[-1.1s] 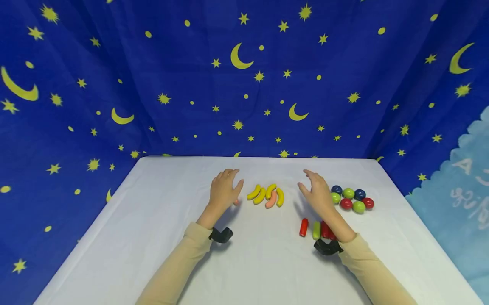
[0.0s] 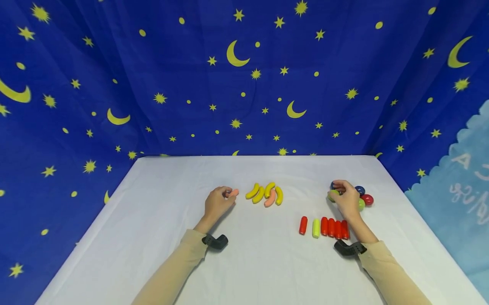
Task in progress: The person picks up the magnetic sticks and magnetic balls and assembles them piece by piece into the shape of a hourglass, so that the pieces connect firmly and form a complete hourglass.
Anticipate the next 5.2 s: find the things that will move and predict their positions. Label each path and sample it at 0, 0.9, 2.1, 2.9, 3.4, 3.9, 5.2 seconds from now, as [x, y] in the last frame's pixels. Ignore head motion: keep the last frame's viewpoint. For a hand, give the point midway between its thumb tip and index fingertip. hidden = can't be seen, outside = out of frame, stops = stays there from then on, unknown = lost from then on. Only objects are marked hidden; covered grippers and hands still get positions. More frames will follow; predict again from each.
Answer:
pink curved magnetic stick: [233, 194] [233, 205] [250, 221] [249, 233] [247, 230] [245, 229] [246, 235]
green magnetic ball: [333, 196] [320, 192] [267, 213] [263, 220] [258, 217] [255, 215] [254, 217]
yellow curved magnetic stick: [280, 195] [280, 195] [280, 195] [280, 195] [279, 194] [283, 194] [271, 215]
left hand: [232, 194] [233, 208] [253, 221] [256, 225] [250, 223] stops
right hand: [331, 187] [316, 187] [262, 211] [260, 215] [276, 193] [283, 195] [270, 215]

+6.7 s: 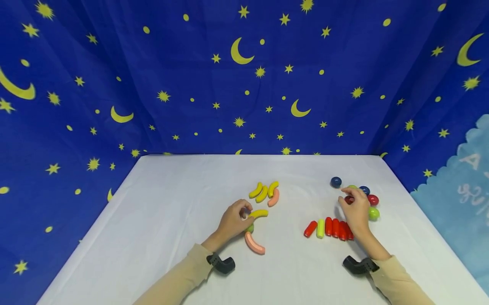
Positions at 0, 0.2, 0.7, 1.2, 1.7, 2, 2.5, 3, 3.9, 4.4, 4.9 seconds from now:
pink curved magnetic stick: [253, 245] [253, 244] [252, 244] [251, 244] [251, 244] [250, 245] [251, 249] [253, 252] [259, 251] [260, 250] [267, 252]
green magnetic ball: [250, 227] [249, 226] [248, 227] [248, 226] [247, 226] [247, 226] [245, 230] [243, 233] [245, 236] [246, 236] [250, 242]
yellow curved magnetic stick: [257, 214] [256, 214] [256, 214] [256, 213] [256, 213] [256, 214] [254, 215] [252, 217] [249, 218] [248, 217] [247, 225]
red magnetic ball: [349, 200] [350, 200] [343, 201] [307, 201] [276, 207] [272, 211] [269, 214] [266, 215] [263, 213] stops
pink curved magnetic stick: [274, 199] [274, 199] [274, 199] [274, 199] [274, 199] [274, 199] [274, 199] [273, 199] [284, 201] [280, 210] [273, 215]
right hand: [340, 193] [345, 195] [340, 198] [304, 198] [273, 206] [267, 210] [268, 208] [275, 192] [281, 197] [277, 208] [271, 213]

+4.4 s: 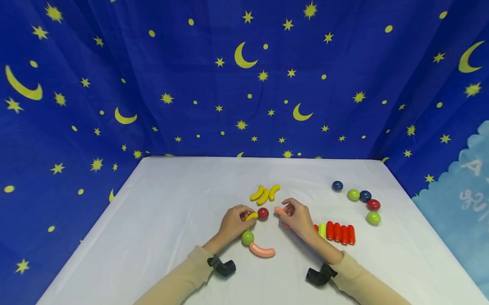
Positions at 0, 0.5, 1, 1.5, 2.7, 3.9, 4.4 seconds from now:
pink curved magnetic stick: [261, 252] [268, 255] [268, 255] [268, 255] [270, 248] stops
green magnetic ball: [248, 238] [251, 244] [251, 244] [251, 247] stops
yellow curved magnetic stick: [249, 219] [248, 227] [249, 227] [246, 234] [243, 237] stops
red magnetic ball: [263, 213] [261, 216] [261, 215] [256, 217] [246, 215] stops
pink curved magnetic stick: [281, 213] [274, 218] [275, 219] [272, 219] [263, 213] stops
green magnetic ball: [373, 218] [373, 218] [373, 218] [373, 218] [369, 215] [277, 219] [274, 220]
right hand: [278, 210] [272, 216] [276, 212] [318, 201] [362, 212] [273, 218] [270, 219]

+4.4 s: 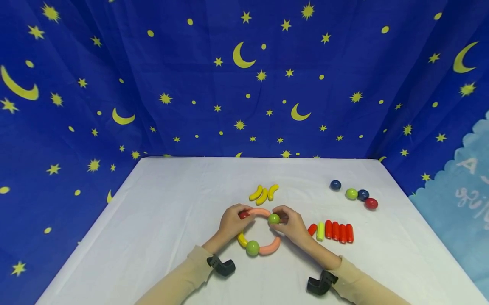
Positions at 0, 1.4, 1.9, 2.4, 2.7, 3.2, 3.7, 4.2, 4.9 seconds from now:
pink curved magnetic stick: [271, 247] [269, 249] [274, 243] [276, 240] stops
light green straight magnetic stick: [320, 231] [320, 231] [320, 231] [320, 231] [320, 231] [320, 231] [318, 228] [319, 218] [294, 204]
right hand: [270, 219] [262, 249] [268, 244] [272, 240] [292, 225] [317, 224] [314, 226] [318, 215] [291, 202]

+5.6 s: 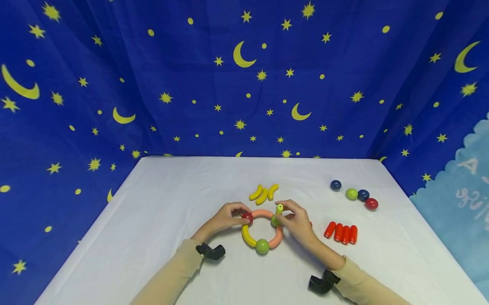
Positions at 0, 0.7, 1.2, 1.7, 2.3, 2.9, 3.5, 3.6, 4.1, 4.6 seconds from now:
pink curved magnetic stick: [277, 237] [277, 237] [277, 237] [277, 237] [277, 237] [277, 237] hidden hidden hidden [273, 217]
green magnetic ball: [262, 247] [262, 247] [262, 247] [262, 247] [262, 247] [262, 247] [262, 247] [262, 247] [268, 246] [280, 233]
yellow curved magnetic stick: [248, 237] [248, 237] [248, 237] [248, 237] [248, 237] [248, 237] [248, 237] [248, 237] [252, 241] [268, 246]
red magnetic ball: [248, 218] [247, 217] [247, 218] [247, 217] [247, 218] [247, 218] [247, 218] [247, 218] [246, 223] [250, 240]
pink curved magnetic stick: [262, 213] [262, 213] [262, 213] [262, 213] [262, 213] [262, 213] [262, 213] [262, 213] [259, 214] [249, 222]
green magnetic ball: [276, 221] [276, 221] [276, 221] [276, 221] [276, 221] [276, 221] [276, 221] [276, 221] [274, 218] [260, 213]
light green straight magnetic stick: [279, 211] [279, 211] [279, 211] [279, 211] [279, 211] [279, 211] [279, 211] [279, 211] [276, 208] [259, 204]
red straight magnetic stick: [309, 231] [309, 231] [309, 231] [307, 230] [304, 227] [270, 234] [263, 239] [263, 239] [271, 237] [285, 225]
right hand: [274, 210] [275, 208] [303, 203] [301, 218] [299, 217] [269, 226] [257, 241] [256, 243] [262, 241] [276, 228]

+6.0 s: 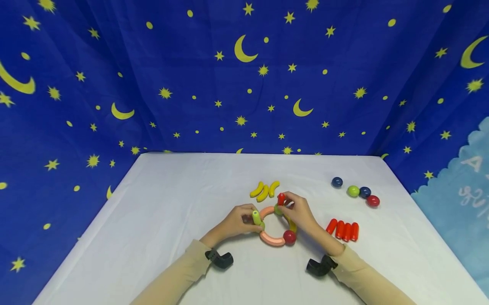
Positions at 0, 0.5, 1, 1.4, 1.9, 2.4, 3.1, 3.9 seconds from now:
red straight magnetic stick: [332, 226] [332, 226] [332, 226] [332, 226] [329, 225] [324, 219] [299, 221] [295, 226]
right hand: [276, 204] [279, 203] [298, 202] [324, 213] [324, 218] [320, 215] [295, 218] [288, 228]

